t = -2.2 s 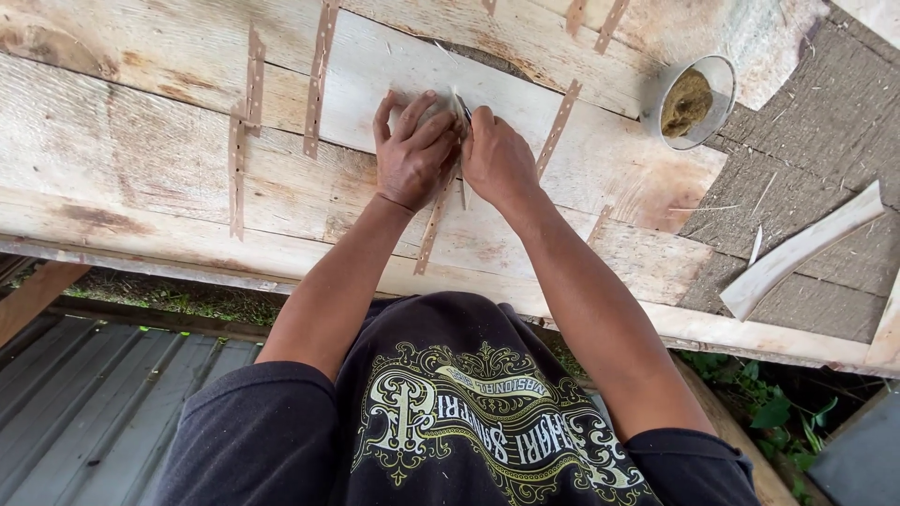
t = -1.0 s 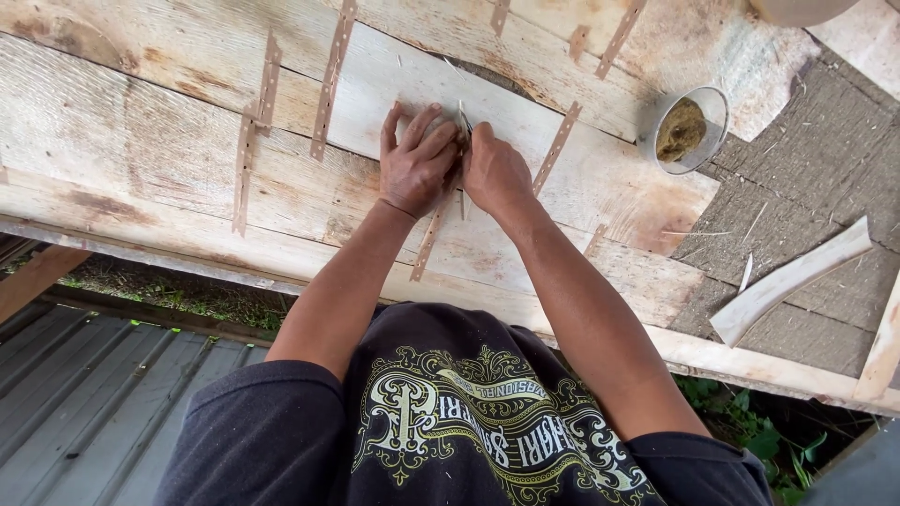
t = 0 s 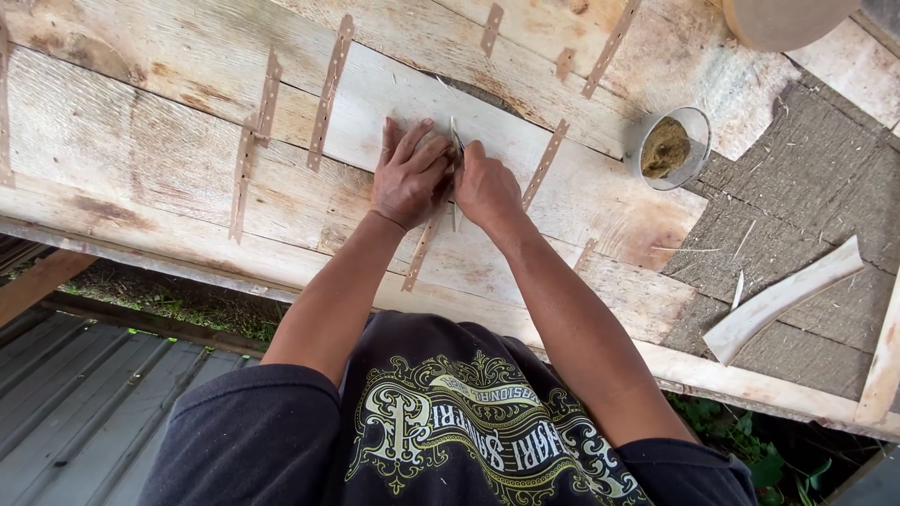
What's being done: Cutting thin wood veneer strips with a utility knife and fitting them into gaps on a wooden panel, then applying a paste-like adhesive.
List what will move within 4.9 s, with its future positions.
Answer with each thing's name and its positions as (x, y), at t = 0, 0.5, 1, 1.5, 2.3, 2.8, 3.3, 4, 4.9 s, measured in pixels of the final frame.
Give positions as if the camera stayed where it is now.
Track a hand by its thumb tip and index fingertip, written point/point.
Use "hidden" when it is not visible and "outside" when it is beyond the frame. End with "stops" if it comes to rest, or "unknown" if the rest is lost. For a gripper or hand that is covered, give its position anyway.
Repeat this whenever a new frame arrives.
red utility knife: (458, 146) (461, 159) (460, 159) (463, 178) (460, 167) (458, 169) (462, 181) (458, 161) (486, 237)
thin pointed veneer sliver: (453, 174) (454, 184) (454, 185) (452, 191) stops
left hand: (452, 168)/(451, 158) (455, 168)/(454, 159) (453, 179)/(453, 169) (453, 180)/(453, 170) (450, 180)/(450, 173) (450, 182)/(449, 174) (453, 184)/(450, 171) (445, 187)/(447, 173) (452, 195)/(447, 165)
right hand: (461, 167)/(469, 166) (460, 178)/(470, 177) (460, 178)/(468, 180) (460, 193)/(467, 195) (462, 173)/(464, 178) (460, 183)/(463, 187) (460, 196)/(466, 199) (462, 171)/(464, 176) (469, 217)/(474, 224)

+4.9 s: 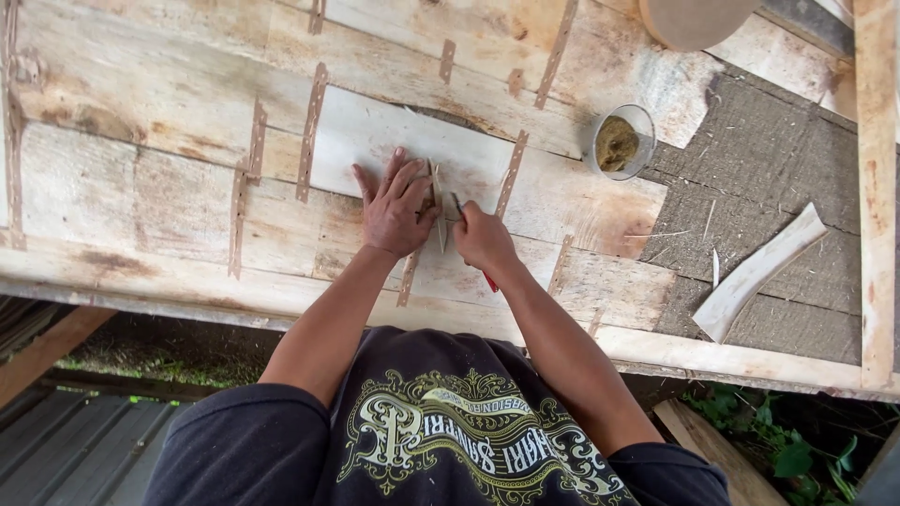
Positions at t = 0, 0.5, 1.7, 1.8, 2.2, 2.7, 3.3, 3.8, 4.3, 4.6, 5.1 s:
red utility knife: (472, 242) (509, 201) (540, 277) (560, 310) (575, 422) (537, 317) (472, 199) (466, 191) (483, 186) (489, 168) (501, 155)
thin pointed veneer sliver: (439, 208) (430, 199) (493, 225) (527, 260) (577, 348) (511, 271) (455, 130) (443, 122) (455, 119) (447, 114) (454, 112)
left hand: (437, 209)/(429, 182) (434, 187)/(424, 185) (490, 206)/(485, 209) (531, 239)/(524, 239) (589, 326)/(576, 312) (497, 248)/(494, 249) (408, 123)/(412, 118) (410, 111)/(408, 109) (405, 116)/(405, 108) (381, 152)/(379, 139) (410, 139)/(411, 107)
right hand: (454, 225)/(461, 232) (498, 180)/(506, 186) (537, 261)/(532, 266) (560, 292)/(555, 294) (580, 404)/(579, 411) (529, 297)/(528, 296) (470, 165)/(470, 168) (461, 156)/(463, 158) (475, 154)/(476, 155) (479, 141)/(479, 142) (489, 132)/(489, 133)

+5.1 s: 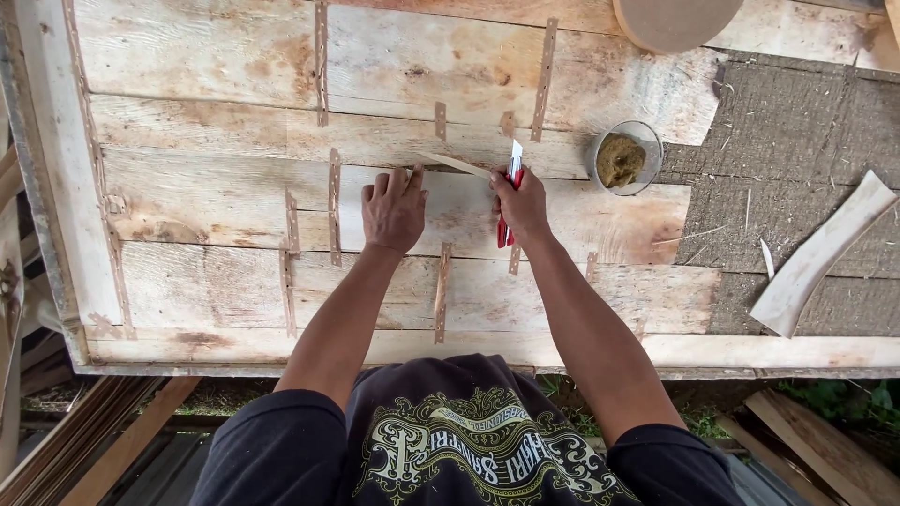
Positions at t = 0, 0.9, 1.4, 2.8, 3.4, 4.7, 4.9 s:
red utility knife: (509, 194) (506, 193) (496, 172) (500, 167) (503, 154) stops
left hand: (424, 194)/(419, 167) (427, 201)/(418, 173) (465, 214)/(451, 168) (463, 213)/(450, 169) (464, 212)/(450, 169) (459, 217)/(447, 161) (470, 213)/(447, 156)
right hand: (493, 176)/(495, 176) (488, 177)/(489, 177) (479, 170)/(485, 169) (479, 173)/(496, 171) (470, 161)/(495, 167) (495, 168)/(504, 162) (493, 169)/(504, 161)

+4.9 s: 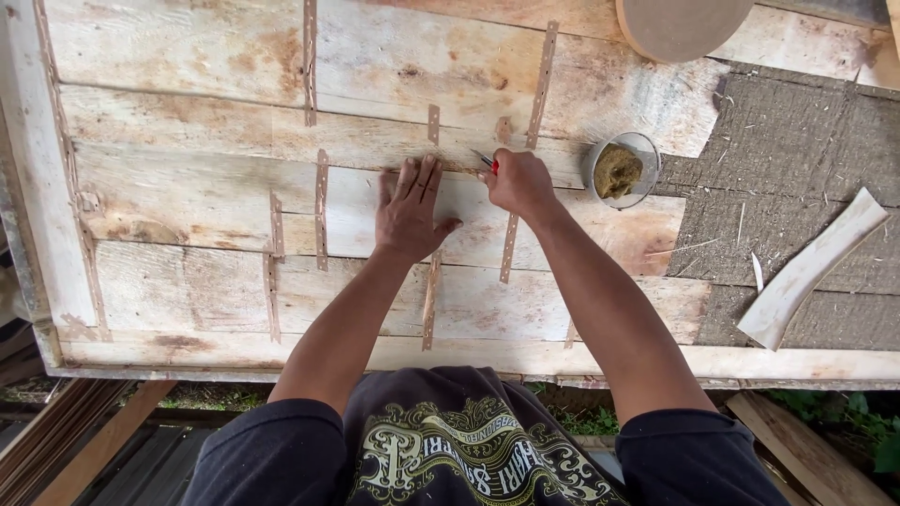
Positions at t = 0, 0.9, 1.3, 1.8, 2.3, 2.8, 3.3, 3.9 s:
red utility knife: (495, 167) (498, 161) (498, 156) (497, 160) (493, 198) (469, 284) (463, 281) (464, 298)
left hand: (460, 223)/(439, 163) (461, 232)/(439, 163) (475, 241)/(448, 166) (447, 217)/(438, 164) (432, 237)/(433, 197) (429, 284)/(434, 249) (423, 331)/(436, 299) (412, 300)/(406, 270)
right hand: (485, 178)/(497, 169) (478, 179)/(498, 180) (474, 180)/(498, 179) (484, 171)/(498, 174) (475, 203)/(491, 199) (453, 291)/(460, 290) (449, 286)/(463, 277) (440, 303)/(455, 303)

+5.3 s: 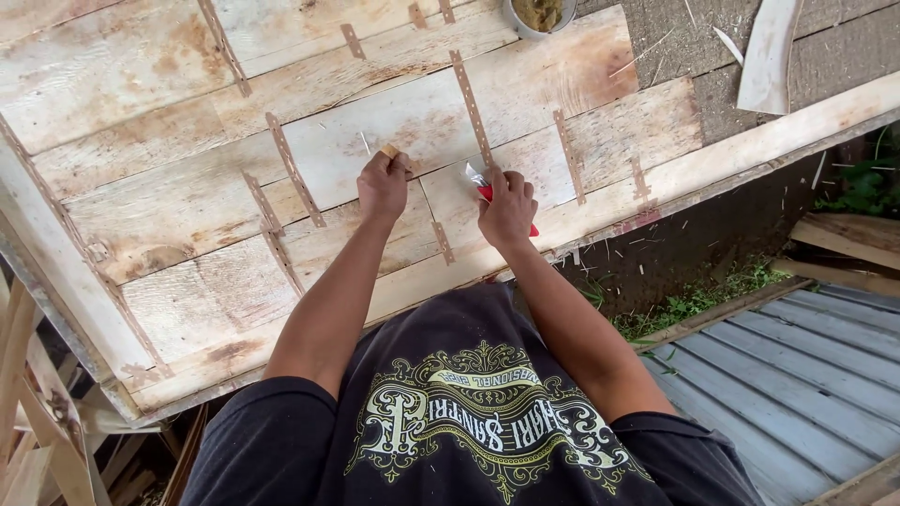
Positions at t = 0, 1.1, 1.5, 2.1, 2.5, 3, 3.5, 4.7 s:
brown perforated tape strip: (395, 156) (410, 147) (412, 173) (412, 171) (410, 179) (416, 183) (418, 187) (431, 214)
left hand: (402, 153)/(406, 162) (436, 134)/(419, 127) (427, 173)/(414, 171) (408, 159)/(405, 167) (401, 144)/(414, 162) (416, 182)/(426, 167) (429, 212)/(439, 192) (430, 210)/(422, 182)
right hand: (481, 205)/(494, 171) (548, 33)/(559, 27) (556, 3)/(560, 4) (423, 175)/(426, 175) (414, 172)/(417, 175) (420, 186)/(421, 187) (428, 204)/(429, 205) (496, 161)/(504, 159)

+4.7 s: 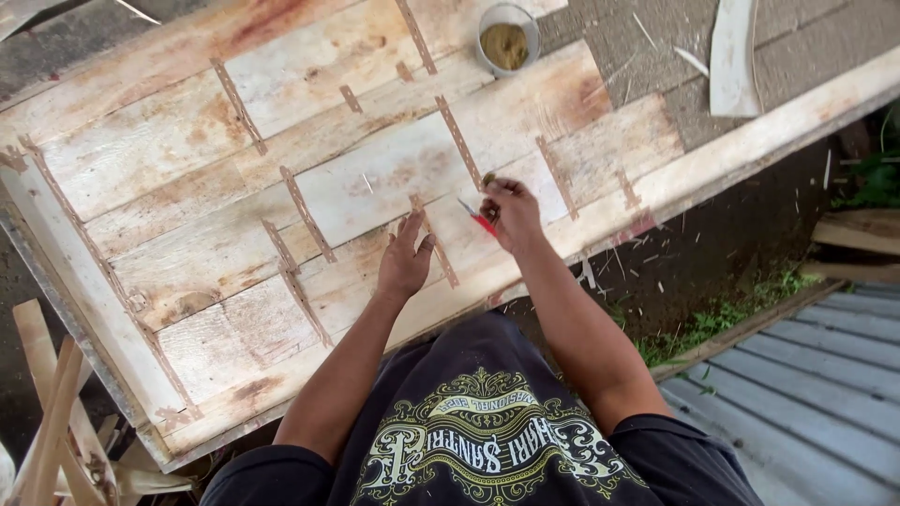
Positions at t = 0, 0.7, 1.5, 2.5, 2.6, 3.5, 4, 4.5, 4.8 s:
red utility knife: (481, 221) (481, 221) (481, 221) (481, 221) (481, 221) (481, 221) (506, 225) (496, 216) (493, 213)
left hand: (430, 234)/(421, 211) (414, 220)/(411, 193) (443, 268)/(434, 231) (404, 253)/(392, 216) (403, 255)/(392, 216) (421, 242)/(412, 224) (493, 223)/(496, 197) (549, 205)/(545, 212) (552, 197)/(547, 207)
right hand: (487, 185)/(495, 182) (456, 169)/(452, 162) (441, 221)/(442, 217) (371, 235)/(368, 187) (370, 243)/(365, 191) (450, 192)/(443, 198) (523, 210)/(529, 171) (562, 184)/(556, 159) (562, 161)/(558, 153)

